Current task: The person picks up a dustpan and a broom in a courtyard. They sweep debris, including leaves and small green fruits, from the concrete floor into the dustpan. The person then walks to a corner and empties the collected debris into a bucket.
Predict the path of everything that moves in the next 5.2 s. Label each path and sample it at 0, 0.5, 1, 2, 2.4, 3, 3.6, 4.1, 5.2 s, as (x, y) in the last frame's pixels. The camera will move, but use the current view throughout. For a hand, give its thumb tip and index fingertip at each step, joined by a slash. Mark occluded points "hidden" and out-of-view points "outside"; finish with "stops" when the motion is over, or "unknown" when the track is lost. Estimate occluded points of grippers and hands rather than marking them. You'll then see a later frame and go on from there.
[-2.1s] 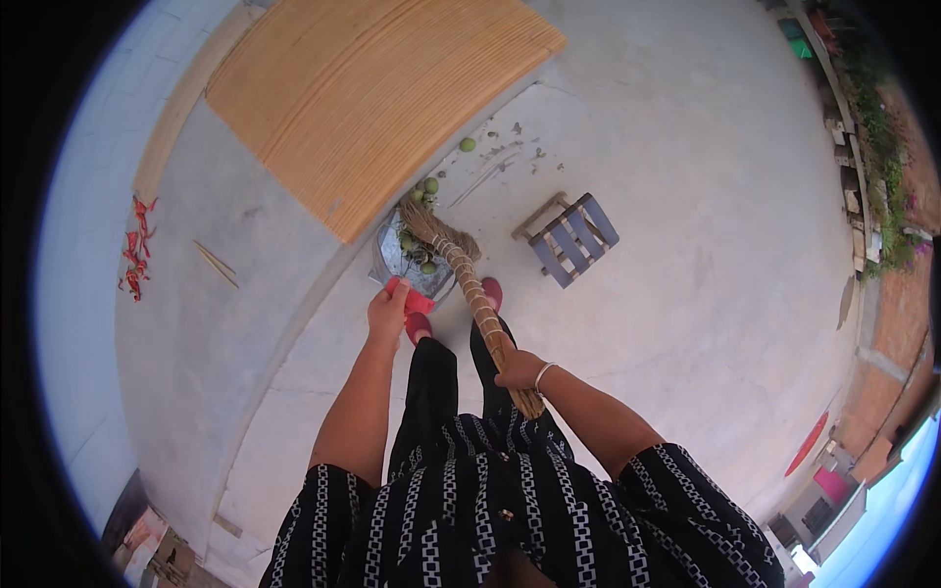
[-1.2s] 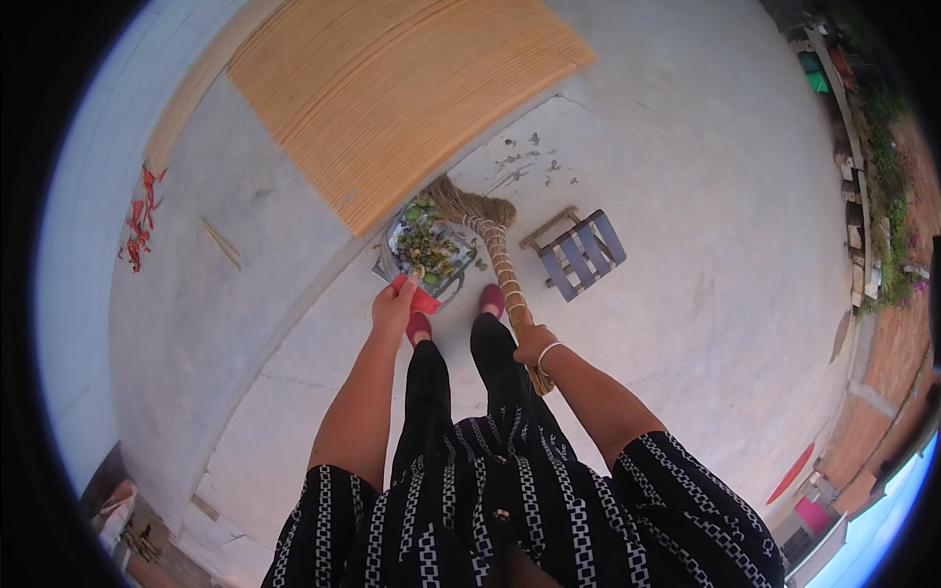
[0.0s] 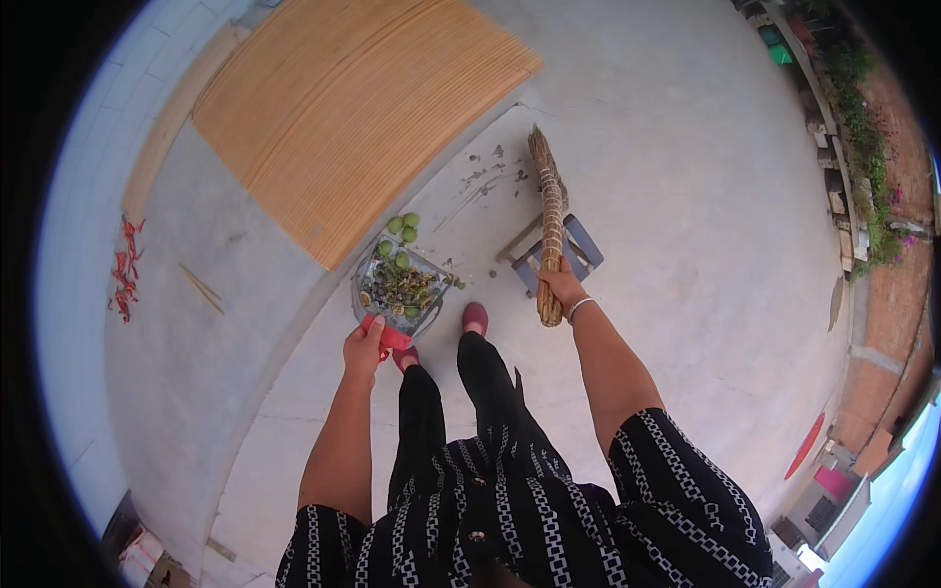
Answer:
straw hand broom: (553, 218) (560, 236) (550, 262) (582, 245) (570, 267) (563, 263) (496, 252) (500, 282) (483, 313)
metal dustpan with red handle: (400, 294) (400, 291) (396, 292) (397, 300) (409, 289) (421, 283) (398, 295) (381, 307) (393, 327)
left hand: (378, 314)/(385, 329) (376, 314)/(382, 328) (376, 316)/(382, 328) (376, 312)/(383, 325) (369, 318)/(375, 328) (367, 316)/(371, 327) (359, 306)/(368, 317) (363, 323)/(369, 336) (360, 343)/(367, 353)
right hand: (537, 281)/(554, 259) (547, 302)/(565, 275) (574, 344)/(581, 302) (576, 315)/(597, 279) (580, 347)/(587, 315) (549, 337)/(568, 307) (512, 328)/(515, 293) (527, 373)/(535, 330) (462, 367)/(468, 358)

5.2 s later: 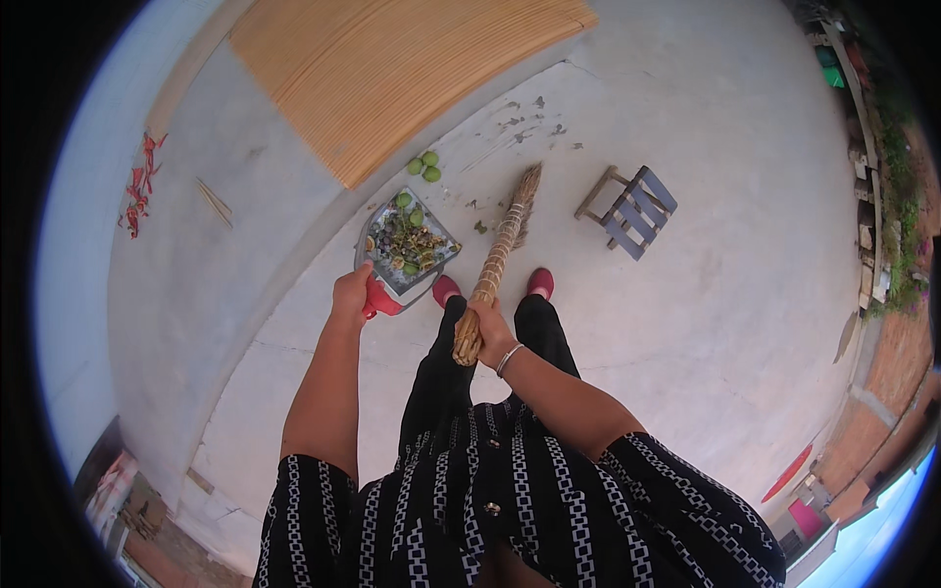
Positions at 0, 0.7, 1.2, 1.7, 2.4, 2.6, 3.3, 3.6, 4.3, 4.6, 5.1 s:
straw hand broom: (503, 250) (521, 168) (547, 134) (536, 135) (589, 91) (602, 93) (494, 165) (429, 254) (420, 276) (435, 276) (381, 387)
metal dustpan with red handle: (406, 250) (405, 235) (434, 209) (453, 188) (442, 155) (443, 161) (412, 236) (359, 331) (345, 370) (347, 378) (341, 382)
left hand: (368, 262)/(373, 275) (399, 255)/(398, 276) (416, 232)/(425, 251) (414, 220)/(428, 227) (406, 183)/(416, 183) (418, 205)/(428, 205) (376, 311)/(388, 312) (350, 366)/(359, 371) (331, 402)/(342, 409) (326, 405)/(338, 415) (331, 391)/(343, 398)
right hand: (472, 303)/(480, 297) (579, 202)/(565, 225) (603, 149)/(594, 172) (630, 162)/(606, 153) (709, 145)/(682, 111) (710, 154)/(689, 117) (495, 217)/(499, 210) (440, 315)/(449, 290) (468, 314)/(456, 281) (481, 333)/(478, 295) (431, 429)/(432, 399)

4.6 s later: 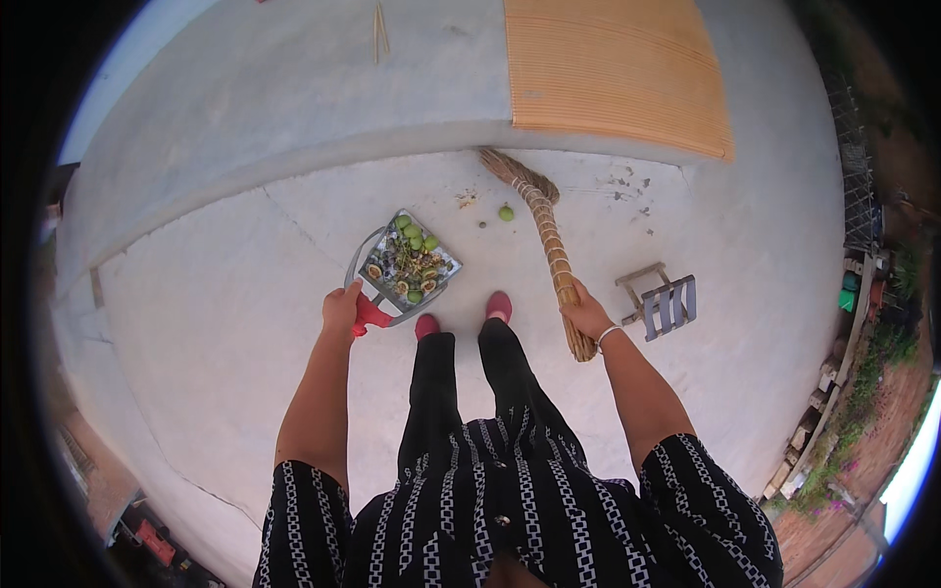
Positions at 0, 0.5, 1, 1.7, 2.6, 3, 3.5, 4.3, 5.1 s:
straw hand broom: (550, 240) (445, 298) (453, 291) (438, 293) (481, 258) (395, 344) (524, 362) (807, 287) (855, 200)
metal dustpan with red handle: (404, 269) (394, 268) (381, 278) (338, 314) (361, 311) (352, 321) (434, 320) (796, 237) (838, 173)
left hand: (359, 281)/(361, 300) (377, 270)/(378, 286) (360, 271)/(365, 287) (296, 359)/(300, 369) (333, 320)/(336, 329) (338, 324)/(341, 330) (412, 304)/(411, 306) (788, 202)/(785, 205) (834, 165)/(832, 169)
right hand: (560, 307)/(569, 278) (482, 364)/(483, 340) (469, 367)/(481, 327) (483, 376)/(491, 329) (479, 319)/(495, 293) (417, 400)/(425, 377) (531, 444)/(534, 411) (794, 332)/(788, 318) (860, 235)/(853, 232)

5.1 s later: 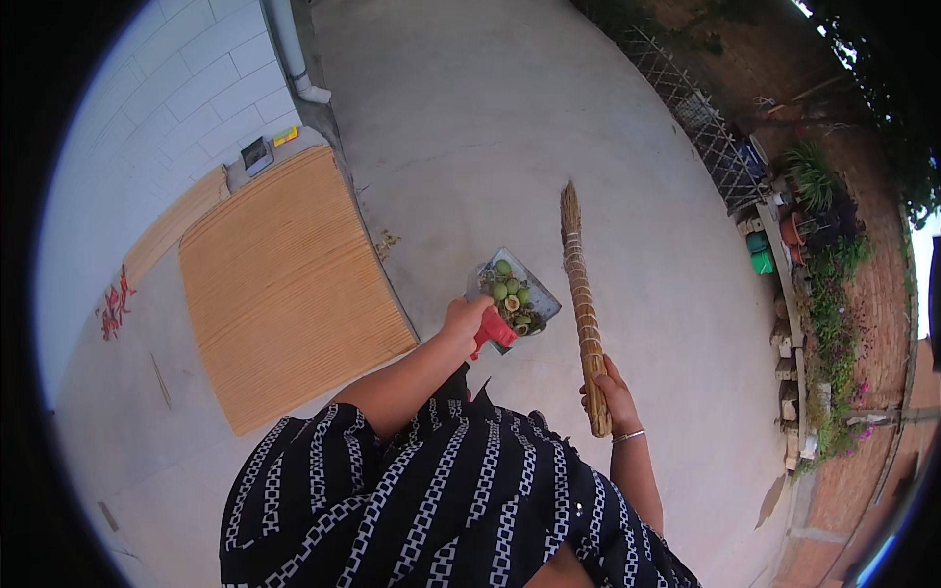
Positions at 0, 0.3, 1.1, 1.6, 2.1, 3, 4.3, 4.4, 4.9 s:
straw hand broom: (582, 301) (522, 210) (416, 160) (476, 215) (468, 199) (529, 214) (495, 352) (522, 344) (591, 267)
metal dustpan with red handle: (510, 300) (466, 236) (446, 250) (452, 255) (468, 273) (507, 311) (537, 384) (539, 385) (554, 336)
left hand: (491, 298)/(493, 306) (482, 253)/(487, 259) (459, 265)/(464, 267) (451, 269)/(458, 267) (471, 293)/(477, 291) (515, 331)/(521, 331) (551, 407)/(553, 401) (551, 408)/(554, 402) (559, 341)/(561, 334)
right hand: (596, 375)/(599, 356) (565, 260)/(564, 244) (444, 173)/(437, 171) (531, 210)/(510, 206) (513, 196)/(495, 195) (579, 199)/(563, 198) (530, 330)/(511, 333) (557, 318)/(538, 323) (646, 237)/(621, 239)

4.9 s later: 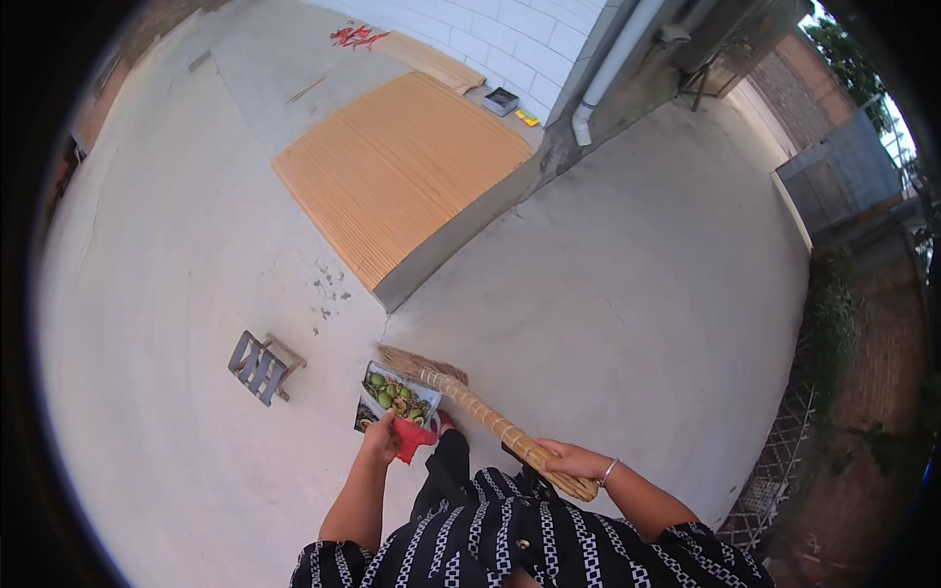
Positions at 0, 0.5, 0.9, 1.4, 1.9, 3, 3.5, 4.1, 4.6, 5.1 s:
straw hand broom: (478, 412) (691, 483) (758, 519) (764, 572) outside outside outside outside outside outside
metal dustpan with red handle: (397, 404) (621, 415) (735, 455) (778, 519) (753, 571) outside outside outside outside outside
left hand: (391, 408)/(403, 414) (612, 383)/(621, 389) (747, 417)/(751, 418) (786, 500)/(790, 499) (761, 562)/(764, 562) outside outside outside outside outside
right hand: (545, 465)/(533, 441) (682, 540)/(672, 519) (747, 547)/(737, 539) (761, 579)/(754, 576) outside outside outside outside outside outside

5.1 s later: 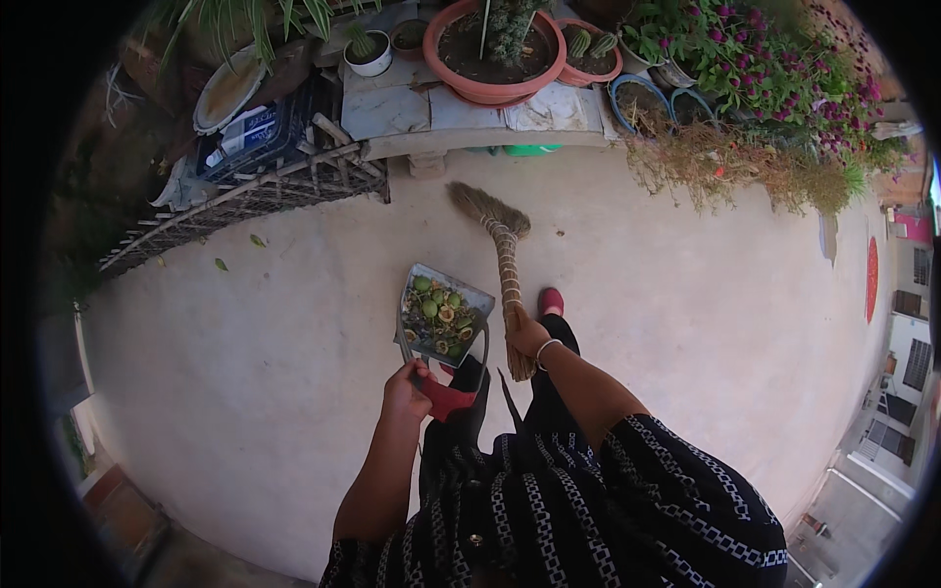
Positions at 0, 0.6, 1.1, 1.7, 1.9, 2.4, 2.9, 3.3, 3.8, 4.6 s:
straw hand broom: (507, 268) (512, 273) (425, 246) (336, 292) (311, 328) (351, 337) (225, 362) (247, 376) (127, 373) (102, 346)
metal dustpan with red handle: (443, 319) (388, 318) (351, 319) (254, 368) (249, 376) (244, 377) (202, 388) (188, 390) (135, 402) (118, 379)
left hand: (415, 356)/(419, 361) (350, 376)/(352, 376) (311, 376)/(309, 378) (252, 401)/(252, 405) (240, 410)/(241, 414) (217, 418)/(219, 421) (196, 414)/(198, 419) (177, 416)/(179, 422) (137, 425)/(138, 429) (124, 411)/(124, 411)
right hand: (512, 327)/(519, 297) (490, 313)/(500, 303) (416, 301)/(428, 285) (328, 340)/(342, 321) (323, 374)/(335, 350) (335, 360)/(339, 360) (240, 399)/(245, 392) (246, 393)/(244, 398) (133, 397)/(141, 395) (109, 351)/(112, 348)

